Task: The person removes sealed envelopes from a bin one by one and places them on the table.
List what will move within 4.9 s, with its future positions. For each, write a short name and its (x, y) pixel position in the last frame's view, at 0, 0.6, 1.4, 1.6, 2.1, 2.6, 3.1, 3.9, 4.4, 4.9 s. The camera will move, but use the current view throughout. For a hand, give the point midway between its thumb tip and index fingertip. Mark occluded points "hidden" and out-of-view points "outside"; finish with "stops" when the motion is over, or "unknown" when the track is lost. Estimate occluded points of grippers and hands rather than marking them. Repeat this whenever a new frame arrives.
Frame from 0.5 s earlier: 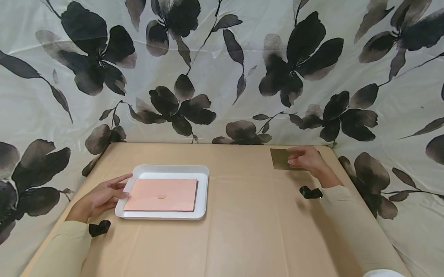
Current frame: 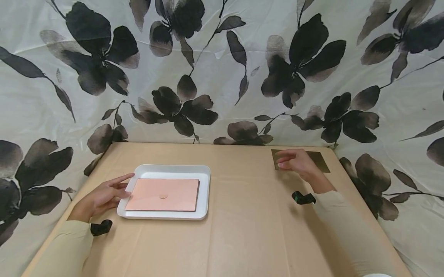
right hand: (277, 160) (266, 160) (251, 164) (247, 166) (234, 170) (222, 176) (211, 182) (195, 187) (188, 185) (184, 179)

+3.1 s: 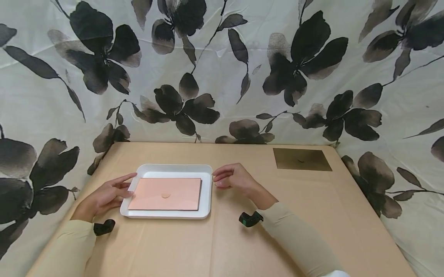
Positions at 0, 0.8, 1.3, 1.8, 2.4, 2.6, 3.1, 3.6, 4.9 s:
pink envelope: (166, 194) (166, 194) (166, 194) (166, 194) (165, 193) (164, 192) (162, 189) (165, 188) (185, 171)
right hand: (213, 180) (197, 186) (190, 184) (186, 177) (186, 177) (187, 178) (183, 184) (188, 187) (211, 170)

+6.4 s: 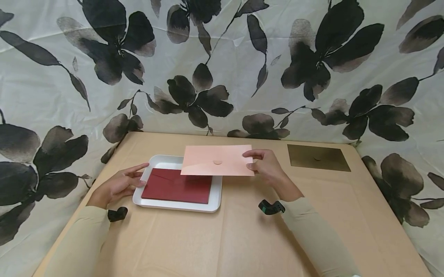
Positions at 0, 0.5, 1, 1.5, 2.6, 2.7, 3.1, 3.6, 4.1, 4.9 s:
pink envelope: (218, 161) (226, 160) (233, 157) (238, 154) (247, 149) (248, 149) (251, 150) (254, 150) stops
right hand: (244, 161) (252, 161) (258, 158) (264, 155) (272, 151) (273, 150) (276, 150) (279, 150) stops

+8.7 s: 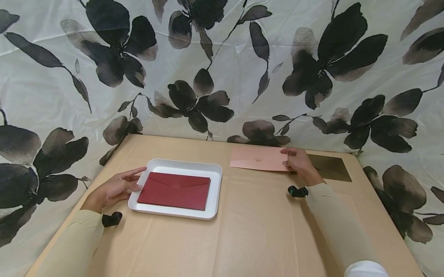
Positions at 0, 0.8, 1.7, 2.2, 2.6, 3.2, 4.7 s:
right hand: (282, 157) (282, 158) (281, 158) (282, 159) (282, 160) (280, 159) (262, 166)

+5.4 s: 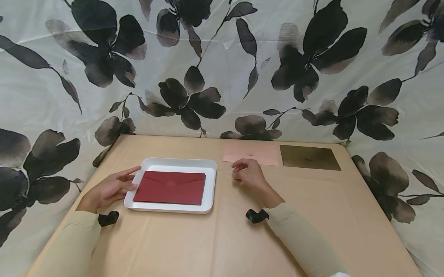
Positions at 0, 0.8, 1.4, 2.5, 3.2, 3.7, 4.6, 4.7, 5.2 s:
dark red envelope: (171, 188) (171, 188) (171, 188) (170, 187) (169, 184) (169, 185) (180, 181) (182, 180) (193, 180)
right hand: (232, 172) (215, 177) (207, 176) (194, 177) (194, 177) (192, 178) (206, 173) (208, 173) (218, 173)

